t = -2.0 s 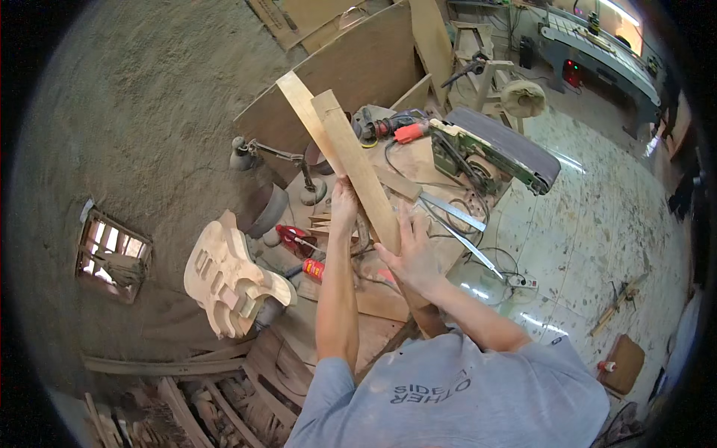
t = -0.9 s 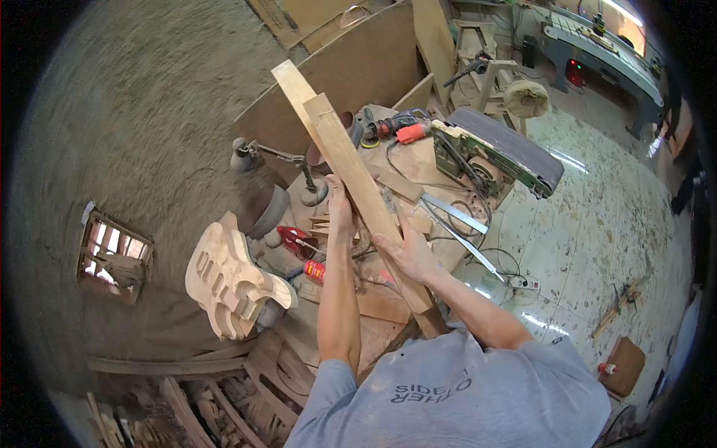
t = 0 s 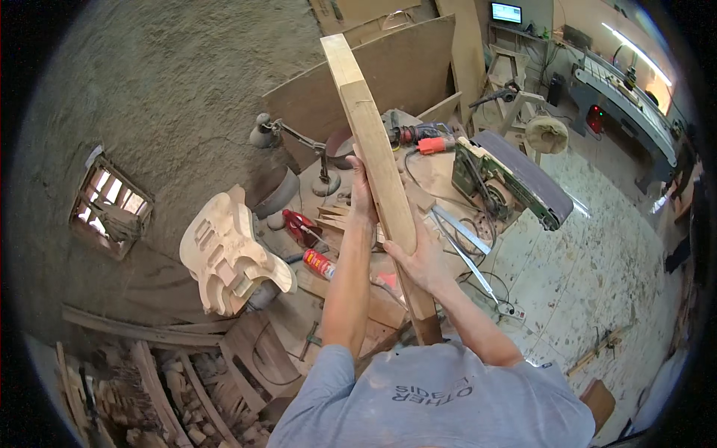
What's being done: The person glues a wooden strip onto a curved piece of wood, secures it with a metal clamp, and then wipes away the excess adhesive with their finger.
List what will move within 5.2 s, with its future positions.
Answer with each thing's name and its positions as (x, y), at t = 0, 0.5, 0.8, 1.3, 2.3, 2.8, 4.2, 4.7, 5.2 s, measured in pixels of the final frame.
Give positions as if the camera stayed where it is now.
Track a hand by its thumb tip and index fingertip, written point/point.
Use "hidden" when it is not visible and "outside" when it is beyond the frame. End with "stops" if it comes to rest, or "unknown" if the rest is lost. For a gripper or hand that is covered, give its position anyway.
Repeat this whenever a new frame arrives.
long wooden piece with a wooden strip on top: (389, 193) (387, 189) (388, 188) (387, 186) (372, 202) (380, 206) (375, 201) stops
left hand: (343, 158)/(389, 154) (342, 162)/(384, 153) (348, 160)/(382, 151) (345, 161)/(382, 152) (332, 171)/(369, 161) (336, 172)/(372, 161) (330, 170)/(365, 157) (329, 172)/(365, 162) (329, 173)/(366, 163)
right hand: (387, 247)/(416, 197) (386, 243)/(411, 196) (388, 240)/(413, 203) (389, 239)/(410, 205) (375, 249)/(402, 204) (382, 233)/(404, 201) (370, 240)/(405, 194) (368, 244)/(398, 199) (370, 248)/(399, 204)

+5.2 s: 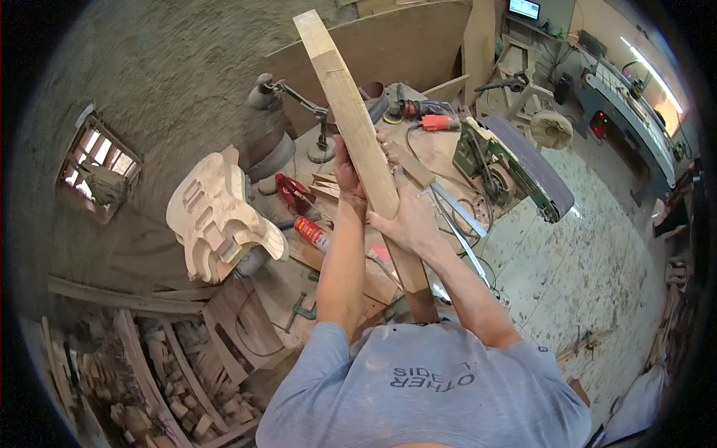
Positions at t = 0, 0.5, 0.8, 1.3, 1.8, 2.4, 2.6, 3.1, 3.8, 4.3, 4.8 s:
long wooden piece with a wooden strip on top: (375, 174) (374, 171) (373, 170) (375, 169) (377, 167) (367, 168) stops
left hand: (334, 136)/(374, 130) (330, 135)/(373, 128) (322, 125)/(371, 120) (323, 123)/(370, 124) (330, 137)/(379, 132) (326, 138)/(366, 139) (325, 138)/(362, 139) (301, 114)/(355, 107) (306, 110)/(354, 107) stops

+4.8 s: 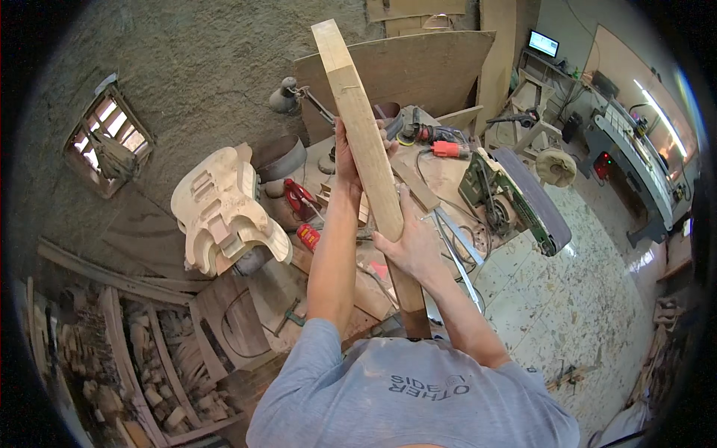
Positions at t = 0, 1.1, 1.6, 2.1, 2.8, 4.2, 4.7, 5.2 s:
long wooden piece with a wooden strip on top: (379, 183) (382, 185) (385, 186) (381, 187) (379, 195) (398, 188) (390, 182) (399, 182)
left hand: (333, 119)/(380, 124) (338, 119)/(383, 125) (340, 120)/(389, 124) (324, 136)/(372, 123) (382, 153)/(369, 154) (412, 202)/(410, 187) (405, 201)/(404, 184) (415, 197)/(411, 182)
right hand: (375, 238)/(412, 187) (379, 233)/(407, 188) (381, 234)/(407, 189) (379, 234)/(402, 192) (374, 236)/(399, 196) (415, 77)/(386, 98) (389, 79)/(357, 100) (404, 77)/(367, 97)

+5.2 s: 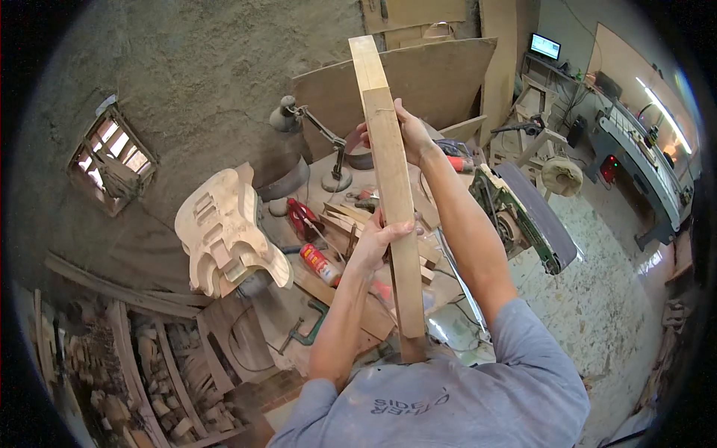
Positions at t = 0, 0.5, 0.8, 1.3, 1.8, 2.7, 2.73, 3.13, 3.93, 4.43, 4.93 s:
long wooden piece with a wooden strip on top: (397, 208) (403, 213) (407, 213) (404, 212) (392, 218) (379, 222) (377, 222) (331, 237) (329, 240) (369, 223) (364, 217)
green metal C-clamp: (311, 327) (311, 327) (311, 327) (311, 327) (311, 327) (311, 327) (311, 327) (311, 327) (382, 280) (423, 268) (420, 272)
left hand: (411, 225)/(409, 207) (415, 225)/(411, 209) (417, 222)/(413, 208) (415, 221)/(411, 206) (403, 225)/(401, 212) (393, 226)/(377, 211) (392, 227)/(375, 213) (362, 254)/(348, 245) (346, 250)/(340, 239) (378, 222)/(376, 213) (374, 216)/(371, 209)
right hand: (399, 97)/(363, 119) (409, 108)/(375, 128) (412, 115)/(383, 133) (410, 113)/(378, 133) (424, 151)/(414, 156) (374, 287)/(371, 286) (371, 289)/(369, 287) (346, 313)/(345, 311) (379, 279)/(373, 280) (426, 280)/(424, 279) (423, 243)/(422, 241)

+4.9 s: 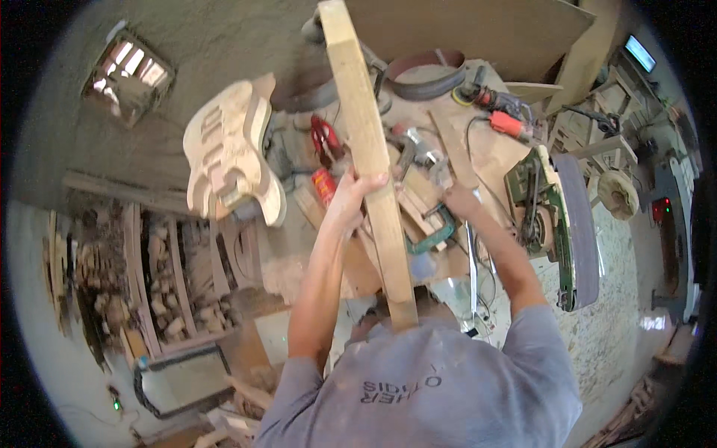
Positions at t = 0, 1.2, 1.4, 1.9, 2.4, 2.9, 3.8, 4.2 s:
long wooden piece with a wooden strip on top: (373, 168) (371, 171) (368, 172) (359, 178) (364, 174) (374, 174) (380, 172) (387, 169)
green metal C-clamp: (432, 232) (471, 243) (441, 220) (444, 243) (456, 247) (458, 224) (422, 199) (388, 209)
left hand: (383, 171)/(386, 157) (378, 183)/(384, 164) (375, 183)/(380, 164) (365, 181)/(373, 167) (370, 178)/(377, 163) (380, 175)/(387, 162) (386, 170)/(391, 158) (394, 168)/(397, 157)
right hand: (447, 199)/(447, 197) (503, 238)/(511, 238) (493, 239)/(498, 241) (498, 237)/(503, 242) (496, 241)/(503, 243) (484, 219)/(470, 217) (431, 204)/(432, 191) (409, 214)/(408, 192)

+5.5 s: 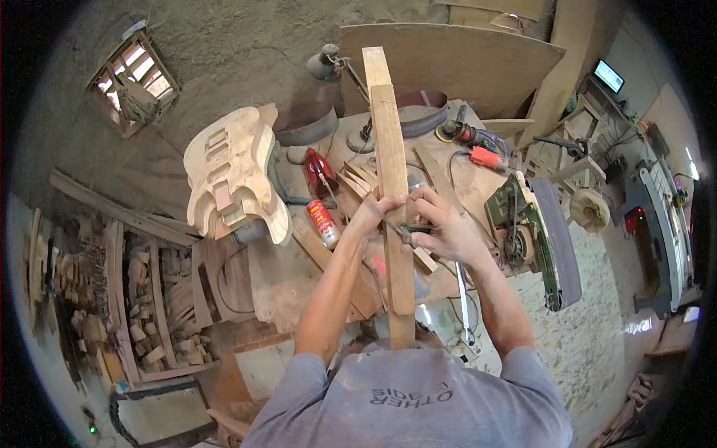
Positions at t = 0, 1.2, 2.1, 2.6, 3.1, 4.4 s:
right hand: (407, 243)/(397, 220) (407, 246)/(399, 218) (408, 241)/(399, 220) (408, 246)/(396, 221) (416, 242)/(406, 228) (405, 250)/(399, 241)

